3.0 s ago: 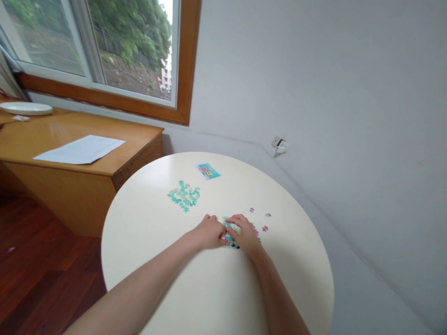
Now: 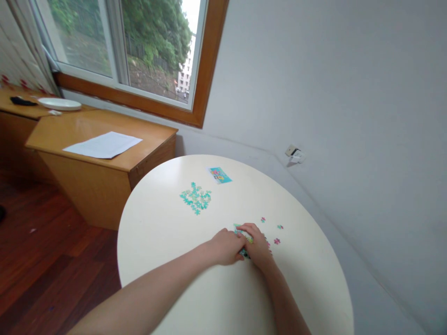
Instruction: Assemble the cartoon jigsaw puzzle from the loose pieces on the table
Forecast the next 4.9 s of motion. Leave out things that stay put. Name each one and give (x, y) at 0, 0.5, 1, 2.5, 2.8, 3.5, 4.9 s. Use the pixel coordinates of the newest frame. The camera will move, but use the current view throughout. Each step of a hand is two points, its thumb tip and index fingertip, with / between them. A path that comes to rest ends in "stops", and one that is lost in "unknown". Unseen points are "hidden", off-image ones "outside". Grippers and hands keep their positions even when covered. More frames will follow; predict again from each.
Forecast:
left hand: (242, 258)/(241, 248) (238, 246)/(239, 246) (238, 250)/(249, 241) (238, 248)/(245, 234) stops
right hand: (240, 233)/(235, 229) (243, 233)/(237, 228) (260, 222)/(256, 220) (289, 232)/(285, 227) (290, 231)/(284, 228) (298, 240)/(294, 235) (290, 239)/(286, 234)

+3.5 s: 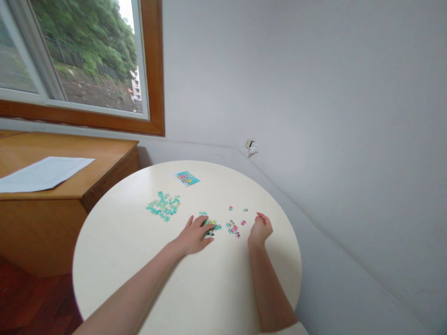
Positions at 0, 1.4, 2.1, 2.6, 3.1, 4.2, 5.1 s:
left hand: (211, 240)/(215, 227) (210, 238)/(215, 228) (209, 228)/(214, 224) (207, 227)/(214, 226) (200, 222)/(206, 222) (197, 222)/(194, 214) (196, 223)/(195, 217)
right hand: (259, 217)/(256, 214) (252, 218)/(249, 215) (250, 217)/(246, 216) (249, 217)/(246, 216) (249, 216)/(245, 216) (248, 216)/(245, 216) (237, 222)/(234, 220)

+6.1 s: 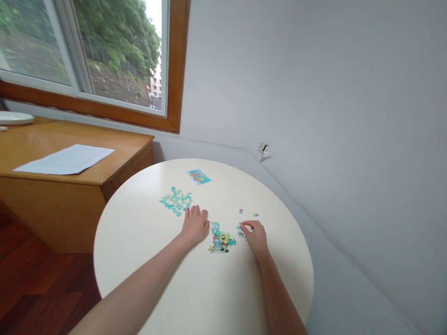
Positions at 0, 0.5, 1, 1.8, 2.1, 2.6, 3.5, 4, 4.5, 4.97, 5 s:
right hand: (242, 224)/(241, 225) (241, 224)/(242, 225) (241, 224)/(241, 227) (242, 223)/(244, 224) (241, 223)/(243, 228) (241, 225)/(241, 226) (241, 225)/(240, 227) (241, 226)/(239, 225) (241, 226)/(238, 225) (243, 221)/(240, 216) (243, 221)/(241, 215)

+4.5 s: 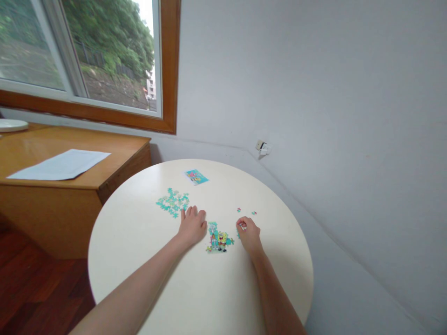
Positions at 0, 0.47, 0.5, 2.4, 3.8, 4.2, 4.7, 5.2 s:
right hand: (239, 225)/(236, 224) (241, 220)/(238, 214) (241, 220)/(238, 214) (237, 217)/(237, 218) stops

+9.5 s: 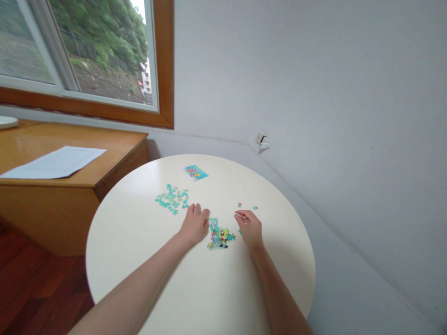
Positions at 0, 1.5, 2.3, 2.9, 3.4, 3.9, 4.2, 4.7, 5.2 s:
small pink jigsaw piece: (235, 214) (218, 220) (209, 242) (210, 248) stops
left hand: (204, 220)/(209, 214) (212, 225)/(217, 222) stops
right hand: (235, 213)/(234, 213) (220, 222)/(218, 221) (209, 243)/(207, 243) (210, 247)/(208, 248) (210, 246)/(209, 247) (210, 245)/(209, 247) (211, 246)/(211, 248) (212, 241)/(214, 241) (213, 244)/(215, 245)

